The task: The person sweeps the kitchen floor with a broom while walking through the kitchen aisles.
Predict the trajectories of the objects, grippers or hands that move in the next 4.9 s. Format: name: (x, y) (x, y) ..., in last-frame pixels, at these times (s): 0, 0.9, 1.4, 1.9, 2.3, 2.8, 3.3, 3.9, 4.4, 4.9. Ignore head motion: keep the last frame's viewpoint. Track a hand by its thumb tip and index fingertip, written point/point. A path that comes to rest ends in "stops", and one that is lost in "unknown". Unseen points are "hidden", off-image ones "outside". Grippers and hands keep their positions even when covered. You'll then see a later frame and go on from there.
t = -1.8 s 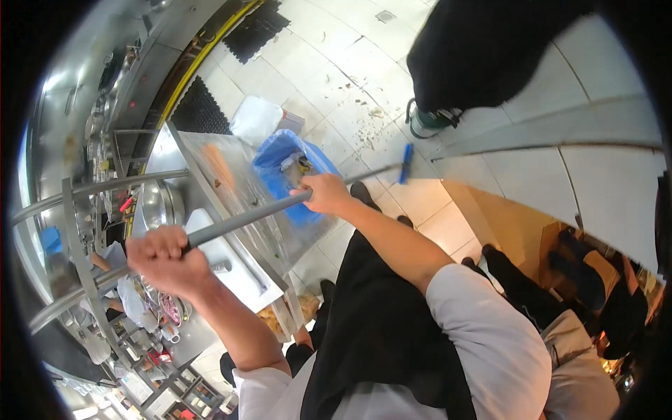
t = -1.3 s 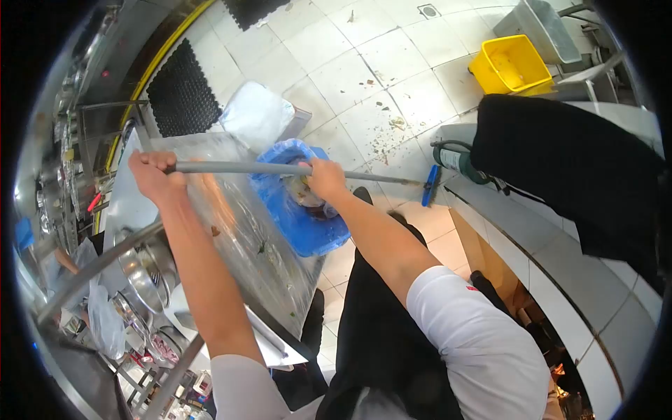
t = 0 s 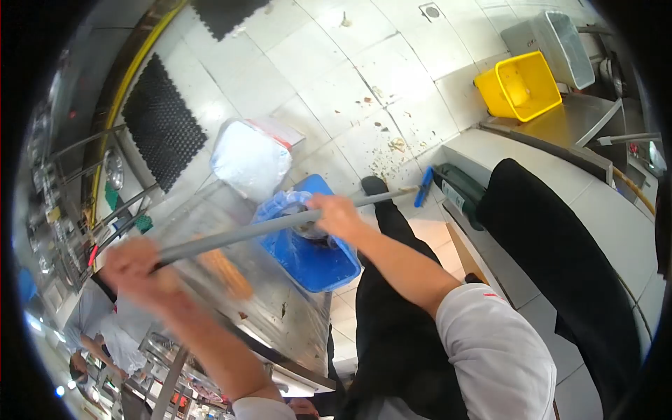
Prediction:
broom with grey handle and blue head: (304, 217) (430, 413) (457, 388) (450, 390) (423, 407) (408, 401) (433, 416) (430, 381) (427, 323) (419, 401)
left hand: (105, 249)/(119, 272) outside outside outside outside outside outside outside outside outside
right hand: (314, 209)/(313, 202) (396, 356)/(400, 350) (430, 327)/(429, 324) (416, 338)/(417, 336) (388, 348)/(392, 340) (380, 338)/(383, 325) (400, 351)/(406, 346) (408, 311)/(419, 307) (408, 244)/(410, 247) (390, 316)/(408, 311)

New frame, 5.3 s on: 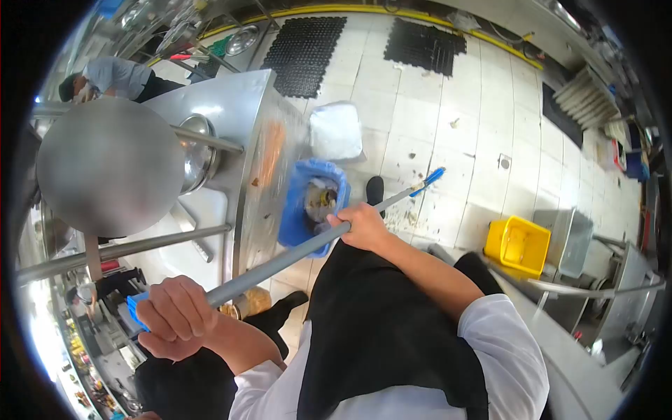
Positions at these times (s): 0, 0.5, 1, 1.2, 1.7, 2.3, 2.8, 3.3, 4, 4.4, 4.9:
broom with grey handle and blue head: (335, 232) (415, 53) (456, 43) (476, 62) (503, 66) (509, 66) (552, 61) (542, 52) outside (509, 3) (542, 17)
left hand: (145, 338)/(169, 331) (330, 21)/(321, 32) (470, 32)/(477, 46) (503, 49)/(512, 69) (566, 97)/(567, 106) (543, 68)/(550, 73) (604, 53)/(607, 67) (582, 35)/(586, 47) unknown
right hand: (332, 215)/(347, 222) (416, 75)/(429, 82) (440, 63)/(448, 60) (456, 86)/(462, 86) (472, 83)/(475, 78) (487, 81)/(488, 78) (530, 87)/(528, 86) (519, 79)/(519, 79) (500, 21)/(496, 20) (496, 32)/(490, 30) (532, 52)/(525, 48)

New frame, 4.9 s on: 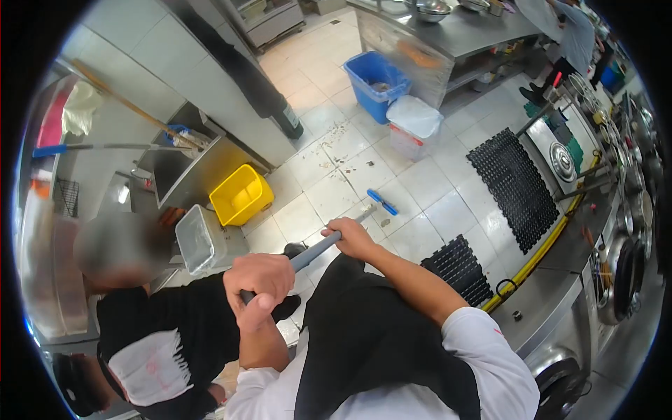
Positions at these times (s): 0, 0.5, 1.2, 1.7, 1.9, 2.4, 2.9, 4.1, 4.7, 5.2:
broom with grey handle and blue head: (330, 240) (281, 144) (313, 55) (324, 57) (319, 63) (301, 56) (300, 78) (296, 101) (275, 123) (297, 137)
left hand: (270, 295)/(270, 297) (225, 142)/(226, 163) (269, 18)/(276, 29) (319, 40)/(319, 46) (307, 32)/(305, 41) (290, 37)/(288, 44) (278, 29)/(282, 44) (275, 57)/(286, 69) (264, 93)/(279, 101) (279, 101)/(299, 112)
right hand: (324, 229)/(336, 233) (292, 162)/(298, 161) (309, 87)/(315, 87) (317, 75)/(327, 77) (314, 89)/(325, 92) (296, 78)/(303, 79) (298, 114)/(308, 115) (296, 137)/(309, 136) (284, 155)/(280, 150) (309, 171)/(302, 168)

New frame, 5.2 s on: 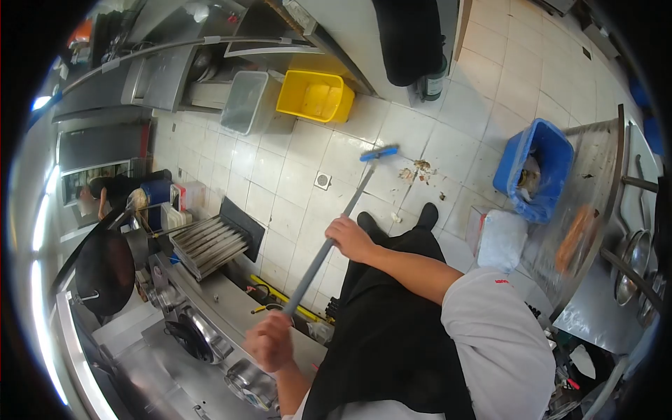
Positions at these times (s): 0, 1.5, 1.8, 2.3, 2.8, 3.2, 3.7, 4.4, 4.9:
broom with grey handle and blue head: (327, 247) (238, 205) (249, 205) (203, 267) (279, 310) (270, 324) (298, 322) (344, 274) (365, 252)
left hand: (261, 338)/(274, 345) (210, 259)/(215, 263) (229, 252)/(228, 251) (158, 320)/(163, 325) (248, 372)/(256, 371) (261, 380)/(262, 383) (237, 387)/(250, 385) (270, 322)/(276, 320) (288, 307)/(291, 299)
right hand: (330, 239)/(328, 233) (246, 199)/(257, 196) (260, 199)/(272, 197) (218, 261)/(229, 258) (290, 295)/(303, 293) (274, 315)/(285, 310) (304, 306)/(318, 304) (364, 243)/(368, 244) (370, 222)/(375, 230)

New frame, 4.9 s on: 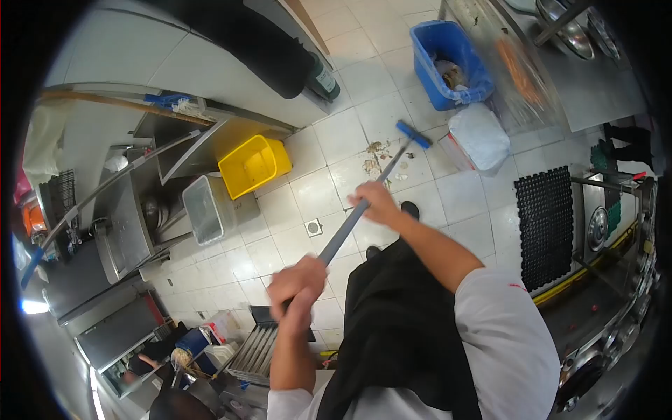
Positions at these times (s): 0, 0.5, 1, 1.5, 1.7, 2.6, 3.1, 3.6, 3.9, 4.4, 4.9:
broom with grey handle and blue head: (359, 210) (368, 177) (344, 208) (354, 183) (347, 246) (358, 236) (323, 210) (297, 320) (308, 350) (271, 334) (290, 314)
left hand: (313, 294)/(316, 292) (289, 262)/(304, 272) (275, 326)/(283, 326) (336, 255)/(345, 264) (299, 348)/(312, 350) (307, 335)/(317, 334) (319, 292)/(324, 294) (230, 394)/(277, 391) (292, 341)/(282, 334) (286, 351)/(285, 344) (315, 337)/(310, 335)
right hand: (352, 197)/(363, 201) (367, 179)/(369, 178) (334, 207)/(340, 209) (336, 174)/(350, 179) (330, 232)/(346, 238) (349, 221)/(357, 225) (309, 201)/(321, 200) (306, 301)/(314, 295) (306, 334)/(303, 337) (260, 308)/(249, 304) (294, 206)/(302, 199)

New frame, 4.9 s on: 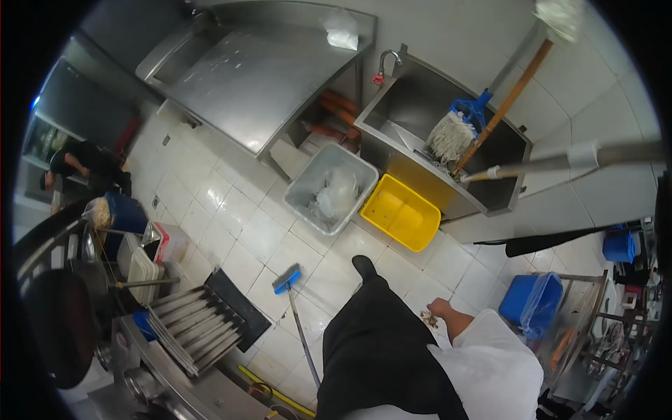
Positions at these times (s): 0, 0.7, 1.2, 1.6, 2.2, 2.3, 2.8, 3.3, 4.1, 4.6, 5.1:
broom with grey handle and blue head: (308, 357) (273, 329) (275, 305) (314, 309) (382, 330) (392, 333) (450, 312) (498, 286) (558, 238) (578, 212) (588, 205)
left hand: (325, 398)/(314, 389) (272, 350)/(266, 343) (275, 309)/(273, 307) (314, 301)/(311, 298) (354, 340)/(349, 334) (368, 340)/(358, 338) (431, 311)/(423, 309) (490, 287)/(484, 290) (556, 244)/(548, 239) (577, 213)/(571, 213) (589, 203)/(584, 200)
right hand: (425, 305)/(431, 305) (399, 251)/(403, 253) (415, 332)/(414, 333) (366, 406)/(360, 406) (400, 418)/(396, 416) (404, 419)/(400, 418) (429, 406)/(423, 405) (403, 382)/(398, 383) (593, 261)/(591, 260) (607, 259)/(605, 258) (626, 236)/(624, 236)

